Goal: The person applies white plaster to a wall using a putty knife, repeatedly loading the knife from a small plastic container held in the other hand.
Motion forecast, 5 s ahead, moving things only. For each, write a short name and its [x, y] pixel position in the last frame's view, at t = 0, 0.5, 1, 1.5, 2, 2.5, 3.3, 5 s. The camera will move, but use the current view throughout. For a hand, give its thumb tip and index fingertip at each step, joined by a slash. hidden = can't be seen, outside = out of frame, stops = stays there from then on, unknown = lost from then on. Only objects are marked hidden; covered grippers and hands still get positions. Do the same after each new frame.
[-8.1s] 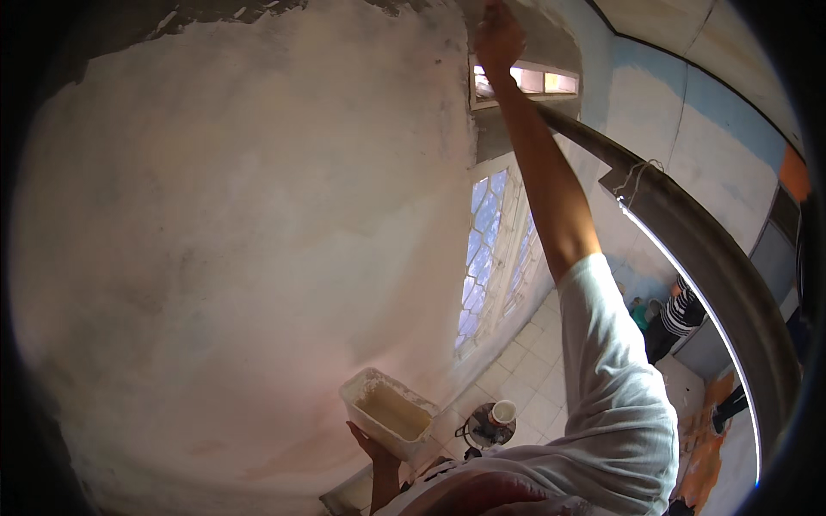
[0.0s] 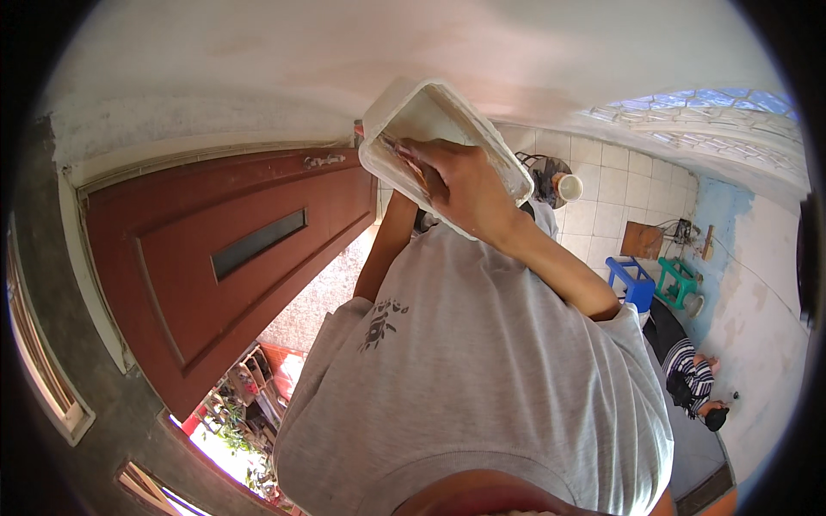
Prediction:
white plastic plaster container: hidden hidden [471, 119] [499, 114] [496, 107] [473, 120] [458, 138] hidden
red putty knife: [410, 164] [441, 171] [558, 116] [616, 113] [691, 109] hidden hidden hidden
right hand: [427, 167]/[405, 143] [484, 201]/[460, 182] [598, 133]/[602, 107] [619, 150]/[605, 185] [696, 152]/[684, 129] unknown

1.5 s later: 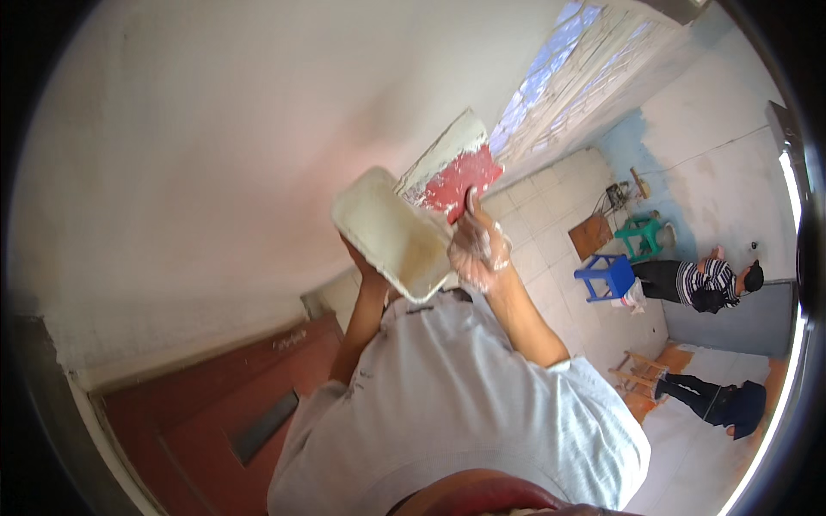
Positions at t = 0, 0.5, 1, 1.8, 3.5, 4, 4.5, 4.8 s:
white plastic plaster container: [391, 232] [386, 229] [376, 249] [374, 269] hidden hidden hidden [366, 258]
red putty knife: [452, 170] [482, 121] hidden hidden hidden hidden hidden hidden
left hand: [341, 230]/[360, 206] [341, 226]/[361, 202] [336, 247]/[357, 222] [330, 266]/[350, 242] unknown
right hand: [473, 192]/[479, 223] [505, 143]/[490, 138] unknown

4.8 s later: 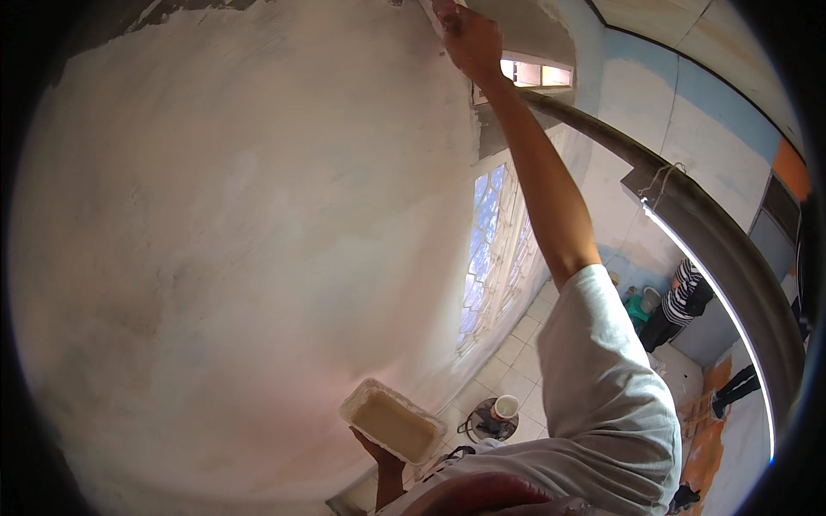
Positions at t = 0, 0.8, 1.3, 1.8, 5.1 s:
red putty knife: [440, 17] [469, 22] [471, 2] [492, 4] outside
right hand: [453, 13]/[451, 0] [479, 19]/[476, 14] outside outside outside

